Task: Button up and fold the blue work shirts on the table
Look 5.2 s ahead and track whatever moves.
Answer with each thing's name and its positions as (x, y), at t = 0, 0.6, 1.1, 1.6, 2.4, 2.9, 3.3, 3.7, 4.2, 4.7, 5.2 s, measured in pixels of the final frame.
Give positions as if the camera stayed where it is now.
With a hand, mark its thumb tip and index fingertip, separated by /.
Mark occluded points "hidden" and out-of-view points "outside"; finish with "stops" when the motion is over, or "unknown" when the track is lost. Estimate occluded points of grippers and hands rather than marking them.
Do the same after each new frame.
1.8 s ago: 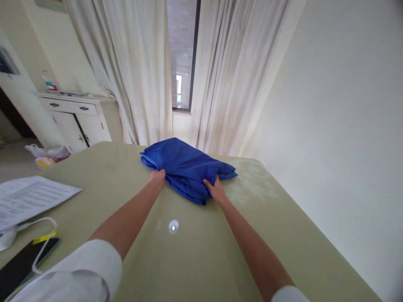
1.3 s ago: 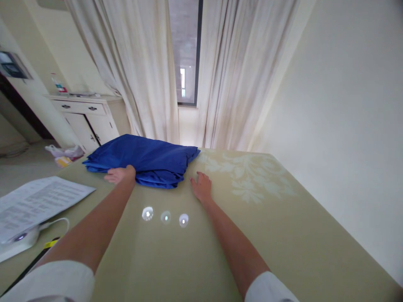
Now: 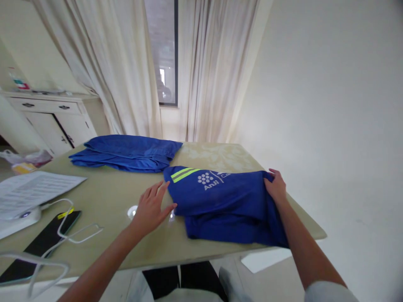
blue work shirt with reflective stripes: (227, 204) (257, 211) (220, 151) (192, 209) (211, 217) (206, 215) (196, 207) (197, 211) (199, 212) (199, 211) (193, 201)
left hand: (176, 207)/(174, 189) (188, 211)/(190, 198) (185, 159)/(180, 156) (191, 196)/(190, 191) (171, 173)/(162, 164) unknown
right hand: (261, 176)/(263, 170) (215, 194)/(210, 190) (249, 142)/(246, 138) (218, 186)/(223, 173) (300, 239)/(296, 224) (283, 237)/(276, 221) (269, 242)/(260, 222) (209, 197)/(207, 171) (255, 162)/(255, 162) unknown

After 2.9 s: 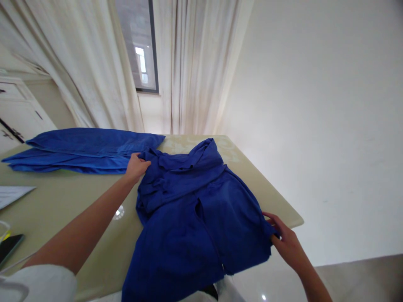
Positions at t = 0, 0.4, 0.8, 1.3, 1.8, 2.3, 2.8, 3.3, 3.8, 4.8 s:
blue work shirt with reflective stripes: (192, 214) (180, 210) (183, 210) (185, 210) (185, 208) (179, 197) (179, 193) (177, 192) (181, 199) (175, 203)
right hand: (268, 230)/(262, 213) (256, 238)/(247, 217) (194, 198)/(193, 168) (243, 154)/(243, 154) unknown

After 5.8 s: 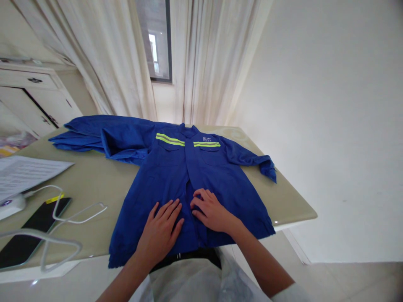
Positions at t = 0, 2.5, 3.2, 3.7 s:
blue work shirt with reflective stripes: (189, 186) (188, 186) (186, 189) (180, 188)
left hand: (181, 220)/(183, 206) (133, 159)/(123, 153) stops

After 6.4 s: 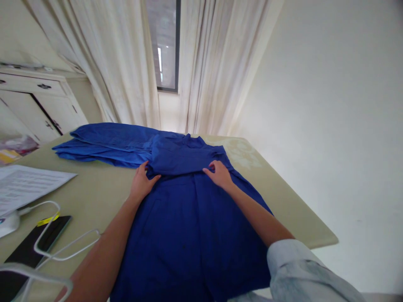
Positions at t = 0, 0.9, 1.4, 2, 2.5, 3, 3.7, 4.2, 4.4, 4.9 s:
blue work shirt with reflective stripes: (195, 210) (201, 212) (200, 209) (193, 205) (202, 203) stops
left hand: (159, 174)/(148, 162) (181, 188)/(188, 186) (174, 153)/(175, 153) (125, 152)/(117, 142) (197, 173)/(204, 169) (193, 170)/(198, 165) (191, 171)/(195, 161) (191, 171)/(195, 161) (191, 171)/(195, 162) (194, 173)/(202, 165)
right hand: (205, 172)/(209, 167) (204, 183)/(202, 181) (210, 169)/(212, 164) (233, 155)/(231, 151) (204, 175)/(205, 165) (207, 174)/(204, 171) (201, 168)/(198, 166) stops

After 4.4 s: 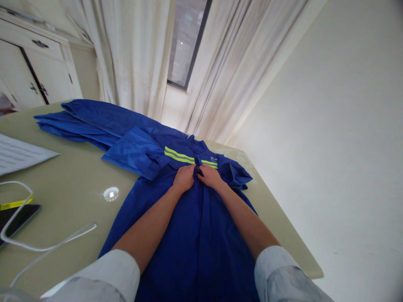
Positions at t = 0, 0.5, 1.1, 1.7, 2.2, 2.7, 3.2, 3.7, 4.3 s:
blue work shirt with reflective stripes: (195, 210) (196, 210) (197, 214) (196, 216) (195, 216) (196, 217) (195, 216) (194, 216) (191, 217)
left hand: (190, 175)/(196, 166) (193, 178)/(202, 170) (195, 178)/(203, 174) (197, 176)/(202, 172) (196, 175)/(202, 171) (197, 175)/(202, 171) (196, 175)/(200, 168) stops
right hand: (197, 174)/(198, 172) (200, 172)/(199, 173) (202, 179)/(200, 182) (200, 179)/(199, 176) (201, 181)/(199, 182) (200, 182)/(200, 183) stops

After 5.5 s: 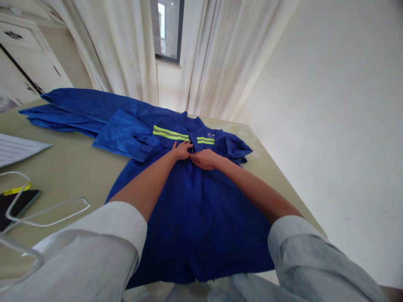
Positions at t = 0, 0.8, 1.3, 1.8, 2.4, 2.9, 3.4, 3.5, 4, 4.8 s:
left hand: (191, 156)/(196, 146) (186, 149)/(190, 148) (199, 188)/(203, 174) (197, 185)/(201, 174) (202, 150)/(195, 155) (197, 145)/(193, 150) (196, 143)/(193, 147) (196, 143)/(193, 146) (200, 164)/(194, 152) (192, 273)/(193, 267)
right hand: (194, 162)/(193, 162) (194, 159)/(194, 160) (196, 156)/(196, 156) (199, 157)/(199, 157) (199, 158)/(196, 156) (198, 169)/(196, 170) (202, 222)/(200, 224) (205, 247)/(204, 247) (205, 253)/(205, 253) (204, 254)/(205, 254)

